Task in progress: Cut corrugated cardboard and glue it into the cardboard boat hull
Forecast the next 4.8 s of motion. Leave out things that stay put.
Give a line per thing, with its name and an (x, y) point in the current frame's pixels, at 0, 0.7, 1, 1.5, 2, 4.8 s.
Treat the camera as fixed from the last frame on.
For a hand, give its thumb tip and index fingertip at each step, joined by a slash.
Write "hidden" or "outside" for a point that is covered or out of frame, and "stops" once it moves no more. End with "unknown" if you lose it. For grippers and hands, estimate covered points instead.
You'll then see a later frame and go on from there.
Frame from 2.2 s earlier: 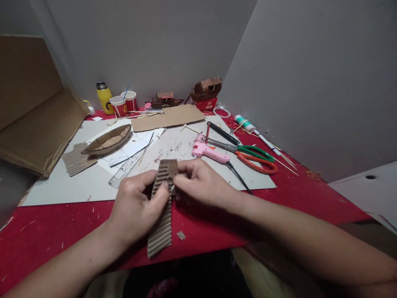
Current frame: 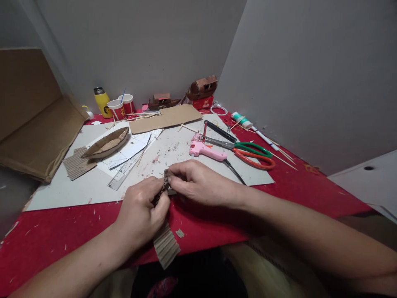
long corrugated cardboard strip: (165, 223) (158, 209) (160, 211) (152, 213) (142, 190) (175, 140)
scissors with orange and green handles: (239, 150) (239, 150) (239, 150) (239, 150) (239, 150) (211, 84)
left hand: (164, 192)/(166, 204) (157, 174)/(157, 189) (161, 179)/(165, 189) (156, 169)/(158, 175) (141, 153)/(145, 156) (117, 150)/(117, 139)
right hand: (173, 182)/(181, 189) (174, 159)/(184, 169) (169, 172)/(177, 179) (173, 169)/(183, 176) (163, 187)/(166, 193) (189, 120)/(201, 116)

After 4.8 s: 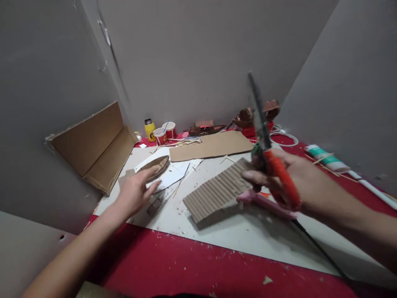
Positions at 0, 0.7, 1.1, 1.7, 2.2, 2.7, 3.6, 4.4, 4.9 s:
long corrugated cardboard strip: (218, 191) (246, 169) (221, 185) (194, 192) (195, 197) (197, 195) (187, 206) (189, 209) (188, 211)
scissors with orange and green handles: (267, 153) (315, 139) (269, 146) (212, 163) (209, 169) (210, 174) (204, 173) (213, 178) (212, 179)
cardboard boat hull: (153, 169) (167, 178) (185, 200) (197, 204) (197, 204) (195, 201) (195, 220) stops
left hand: (161, 184)/(161, 172) (157, 194)/(161, 194) (182, 198)/(185, 193) (190, 192)/(186, 193) (187, 191)/(186, 191) (198, 232)/(199, 211) (195, 192)/(192, 193) (185, 197)/(186, 203) (186, 201)/(186, 204)
right hand: (236, 177)/(253, 170) (270, 155)/(287, 156) (242, 168)/(256, 164) (209, 178)/(211, 170) (212, 181)/(217, 177) (211, 184)/(213, 182) (207, 185)/(211, 180) (208, 193)/(214, 189) (204, 193)/(216, 190)

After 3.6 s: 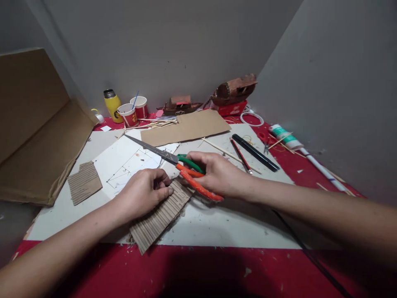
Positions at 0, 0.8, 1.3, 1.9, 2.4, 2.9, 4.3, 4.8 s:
long corrugated cardboard strip: (161, 213) (164, 214) (162, 216) (159, 236) hidden hidden (153, 224) (154, 223)
scissors with orange and green handles: (181, 165) (191, 171) (190, 172) (222, 143) (207, 145) (258, 154) hidden (208, 207)
left hand: (171, 190)/(167, 192) (159, 199)/(160, 203) (160, 205)/(160, 206) (194, 194)/(197, 192) unknown
right hand: (185, 181)/(190, 175) (187, 192)/(193, 183) (182, 192)/(196, 185) (195, 176)/(202, 160) (195, 178)/(207, 171) (250, 176)/(231, 177) unknown

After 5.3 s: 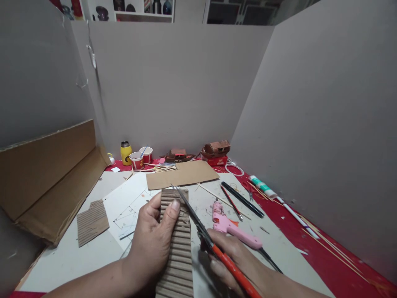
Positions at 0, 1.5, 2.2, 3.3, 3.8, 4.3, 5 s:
long corrugated cardboard strip: (177, 247) hidden (258, 169) (168, 153) (171, 154) (171, 154) (174, 155)
scissors with orange and green handles: (211, 244) outside (354, 203) (231, 223) (232, 225) (234, 227) (229, 230)
left hand: (182, 201)/(186, 201) outside (189, 200)/(184, 188) (196, 176)/(192, 175) (198, 178)/(194, 175) (199, 177)/(193, 176) (196, 174)/(188, 174)
right hand: (204, 263)/(205, 262) outside (303, 219)/(298, 207) (228, 248)/(230, 241) (231, 246)/(226, 241) (246, 254)/(234, 248) (230, 258)/(217, 246)

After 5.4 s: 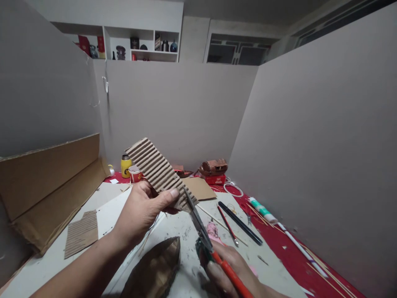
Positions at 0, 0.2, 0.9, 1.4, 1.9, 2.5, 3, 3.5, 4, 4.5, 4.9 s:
long corrugated cardboard strip: (159, 171) (159, 170) (162, 179) (163, 187) (168, 191) (174, 194) (195, 224) (186, 232) (180, 228) (183, 229) (183, 233)
scissors with orange and green handles: (211, 251) (211, 252) (212, 251) (211, 249) (213, 250) (235, 221) (229, 211) (225, 222) (222, 232) (217, 244) (218, 247)
left hand: (180, 189)/(178, 190) (180, 190)/(179, 192) (190, 199)/(189, 202) (189, 196)/(186, 199) (189, 199)/(189, 204) (190, 206)/(191, 210) (215, 233)/(220, 219) (187, 197)/(189, 193) (180, 190)/(182, 187) (182, 191)/(186, 189) (182, 193)/(187, 190)
right hand: (203, 269)/(205, 270) (206, 262)/(212, 273) (206, 265)/(207, 273) (202, 265)/(202, 263) (204, 260)/(208, 268) (219, 227)/(224, 240) (206, 225)/(211, 215) (214, 235)/(213, 237) unknown

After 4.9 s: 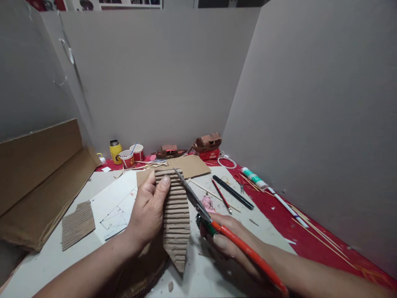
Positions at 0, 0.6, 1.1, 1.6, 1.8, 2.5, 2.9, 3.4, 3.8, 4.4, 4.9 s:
long corrugated cardboard strip: (175, 217) (175, 221) (181, 230) (179, 230) (171, 235) (181, 171) (155, 173) (154, 168) (155, 171) (158, 171) (162, 165)
scissors with orange and green handles: (212, 223) (211, 225) (210, 223) (216, 221) (227, 198) (240, 165) (221, 185) (225, 216) (223, 218) (223, 221) (223, 223)
left hand: (171, 175)/(177, 171) (172, 177)/(177, 172) (179, 182)/(182, 187) (185, 186)/(188, 190) (195, 200)/(194, 208) (179, 190)/(179, 182) (177, 181)/(176, 190) (177, 180)/(170, 185) (179, 184)/(176, 190) (180, 184)/(176, 190) (175, 180)/(172, 179)
right hand: (211, 236)/(215, 242) (206, 234)/(213, 245) (204, 233)/(207, 241) (208, 226)/(216, 238) (212, 206)/(220, 219) (212, 174)/(215, 176) (209, 194)/(214, 204) (228, 242)/(210, 206) (221, 239)/(216, 231) (222, 238)/(211, 234) (228, 235)/(223, 243)

